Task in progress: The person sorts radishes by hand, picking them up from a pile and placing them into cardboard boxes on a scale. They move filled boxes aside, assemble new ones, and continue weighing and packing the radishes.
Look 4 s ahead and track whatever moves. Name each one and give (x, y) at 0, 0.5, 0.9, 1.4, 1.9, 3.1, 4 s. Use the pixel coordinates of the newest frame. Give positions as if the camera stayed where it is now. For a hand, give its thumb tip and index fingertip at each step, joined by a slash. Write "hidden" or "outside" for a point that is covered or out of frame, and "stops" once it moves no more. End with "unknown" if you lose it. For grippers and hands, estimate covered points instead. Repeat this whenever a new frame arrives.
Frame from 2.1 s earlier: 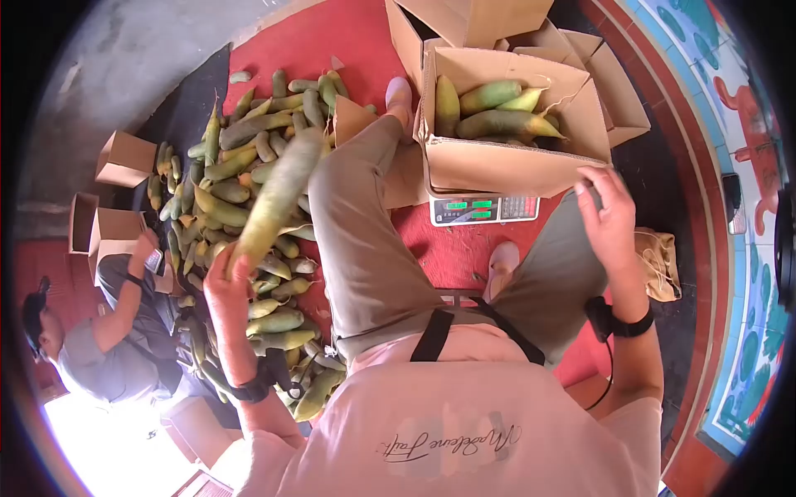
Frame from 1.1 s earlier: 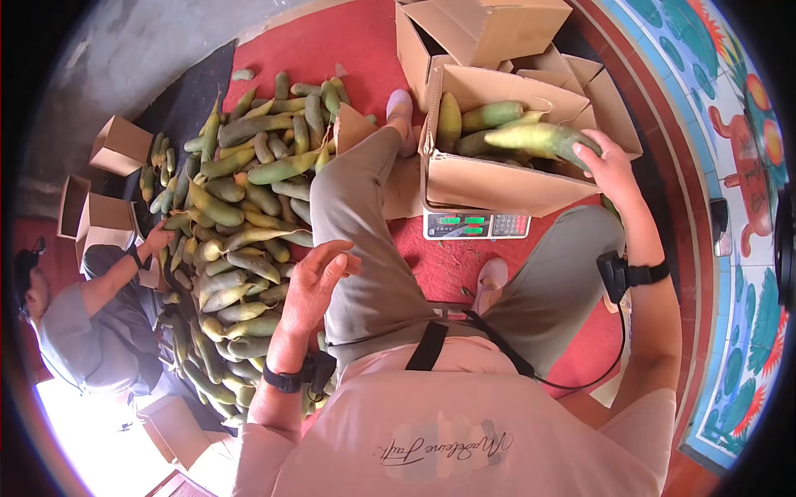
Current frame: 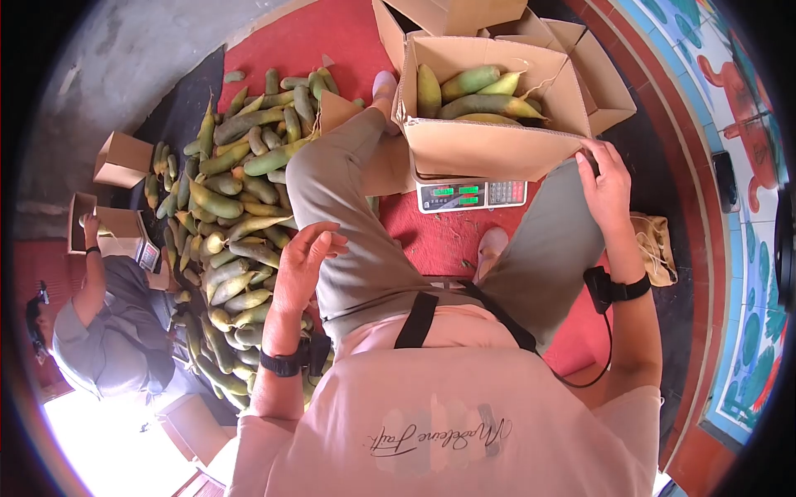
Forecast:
cardboard box full of radishes: (491, 106) (491, 106) (491, 106) (491, 106) (491, 106) (509, 104) (651, 236)
left hand: (328, 233)/(337, 227) (329, 249)/(339, 240) (321, 263)/(334, 247) unknown
right hand: (584, 156)/(586, 142) (587, 160)/(593, 145) (585, 154)/(592, 141) (575, 152)/(581, 139) (623, 142)/(624, 138) (581, 119)/(576, 119) (678, 295)/(676, 302)

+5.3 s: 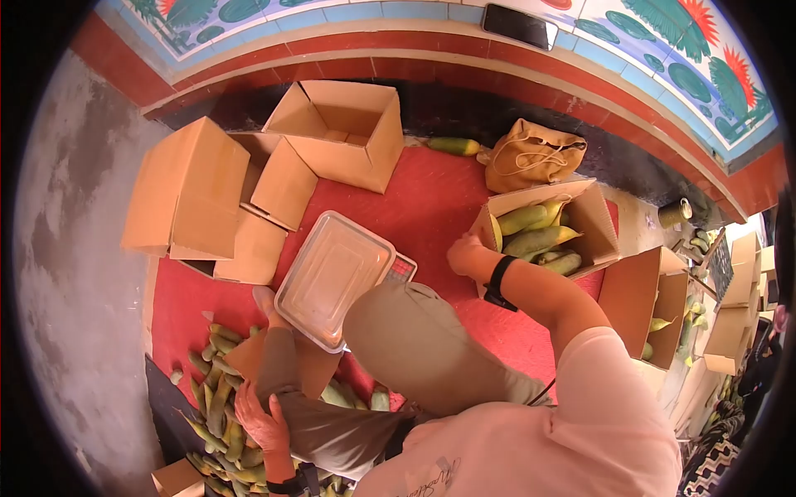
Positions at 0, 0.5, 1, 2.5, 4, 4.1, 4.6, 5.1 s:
cardboard box full of radishes: (545, 236) (542, 241) (568, 248) (624, 216) stops
empty cardboard box: (189, 189) (189, 189) (189, 189) (189, 189) (151, 175) (141, 213) (177, 386) (171, 402)
open cardboard box: (274, 178) (274, 178) (274, 178) (274, 178) (274, 178) (274, 178) (274, 178) (238, 182)
left hand: (269, 395)/(252, 385) (266, 397)/(249, 388) (266, 397)/(251, 388) (261, 414)/(249, 411) (245, 418)/(237, 413) (221, 414)/(217, 404) (203, 423)/(200, 415) (198, 441)/(196, 433)
right hand: (461, 267)/(461, 260) (483, 268)/(483, 262) (532, 282)/(531, 276) (252, 247)/(251, 234) (178, 170)/(183, 165) (162, 202)/(166, 197) (179, 342)/(186, 340) (258, 211)/(247, 192)

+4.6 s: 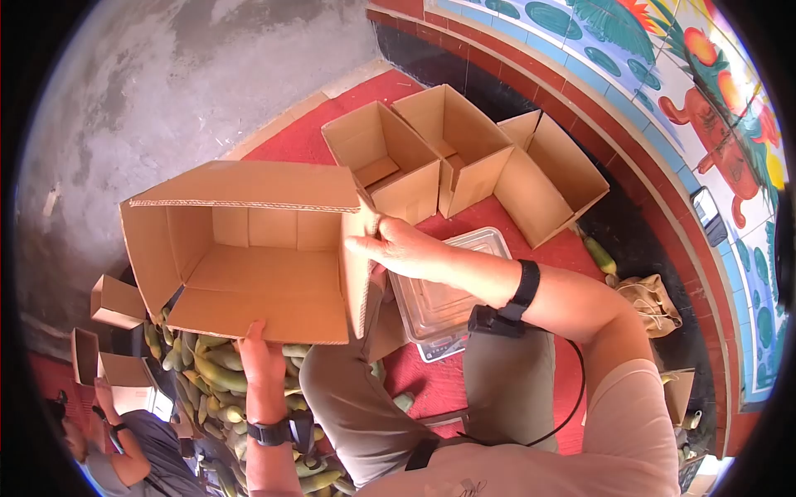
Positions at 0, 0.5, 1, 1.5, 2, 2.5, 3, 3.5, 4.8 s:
empty cardboard box: (249, 255) (218, 262) (218, 273) (214, 276) (248, 213) (349, 87) (373, 103) (375, 119) (375, 119)
open cardboard box: (454, 143) (452, 142) (452, 143) (464, 133) (525, 125) (605, 170) (622, 218) (528, 238) (467, 252)
left hand: (255, 316)/(255, 304) (228, 327)/(230, 316) (225, 336)/(225, 321) (221, 344)/(221, 330) (235, 273)/(238, 258) (334, 122)/(345, 121) (367, 91)/(353, 108) (349, 208)/(339, 201) (304, 435)/(290, 418)
right hand: (358, 234)/(357, 236) (464, 183)/(467, 160) (452, 183)/(462, 178) (471, 166)/(477, 166) (580, 194)/(586, 199) (662, 285)/(665, 280) (665, 333)/(670, 325) (607, 311)/(612, 302) (511, 300)/(503, 299)

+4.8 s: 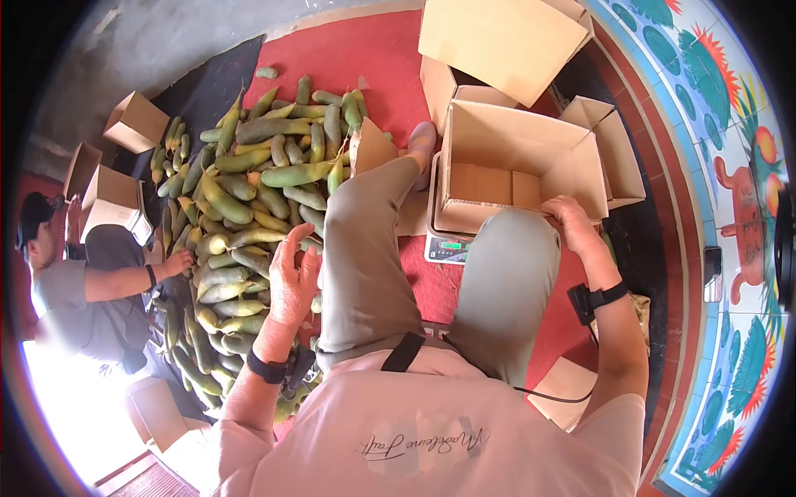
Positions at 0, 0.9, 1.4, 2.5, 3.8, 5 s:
open cardboard box: (520, 168) (500, 172) stops
thick green radish: hidden (237, 349) hidden (239, 344) (317, 311) (509, 194)
left hand: (314, 250)/(308, 226) (286, 329)/(281, 324) (245, 347)/(230, 339) (277, 323)/(277, 315) (246, 273)/(264, 252) (350, 220)/(371, 229)
right hand: (547, 217)/(542, 211) (515, 176)/(515, 169) (520, 207)/(521, 200) (566, 262)/(567, 254) (443, 322)/(433, 264) (521, 201)/(528, 184)

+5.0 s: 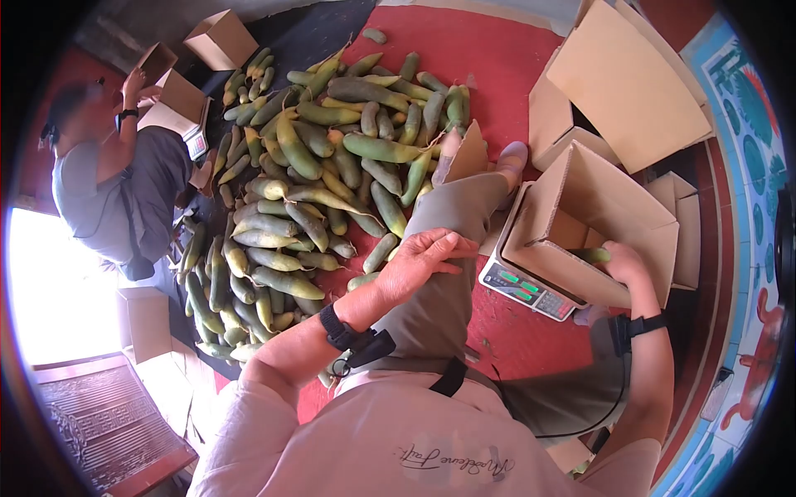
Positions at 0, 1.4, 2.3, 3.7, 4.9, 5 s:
green radish with tapered yellow tip: (307, 224) (307, 224) (310, 226) (490, 359) (646, 242) (638, 243)
left hand: (455, 233)/(468, 249) (332, 262)/(335, 269) (293, 198)/(296, 206) (431, 453)/(413, 470) (344, 224)/(364, 233) (347, 232)/(362, 239)
right hand: (598, 266)/(608, 251) (587, 287)/(589, 276) (631, 309)/(633, 294) (500, 369)/(531, 314) (655, 287)/(667, 265) (652, 274)/(663, 258)

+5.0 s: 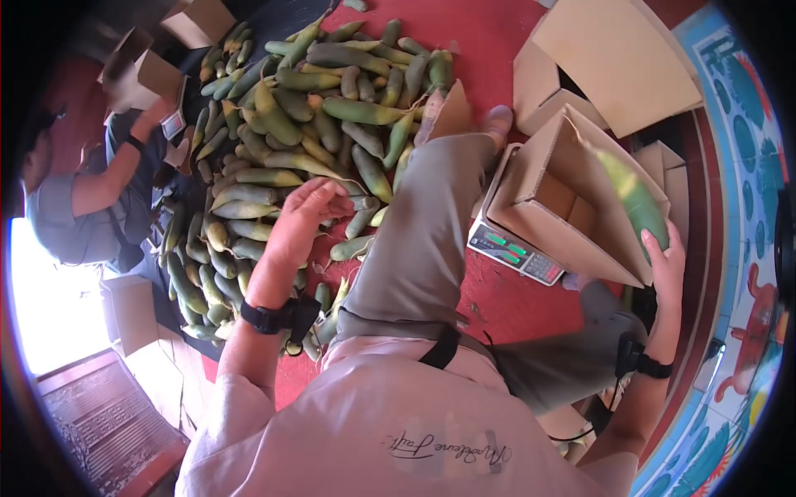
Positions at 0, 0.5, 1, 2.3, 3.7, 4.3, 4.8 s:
green radish with tapered yellow tip: (632, 199) (576, 211) hidden (573, 211) stops
left hand: (329, 184)/(344, 192) (337, 240)/(340, 246) (332, 251)/(334, 258) (319, 193)/(311, 190) (338, 182)/(338, 171) (338, 171)/(341, 165) (338, 174)/(340, 167)
right hand: (646, 231)/(656, 217) (588, 227)/(592, 219) (614, 232)/(614, 225) (658, 306)/(662, 299) (658, 311)/(659, 306) stops

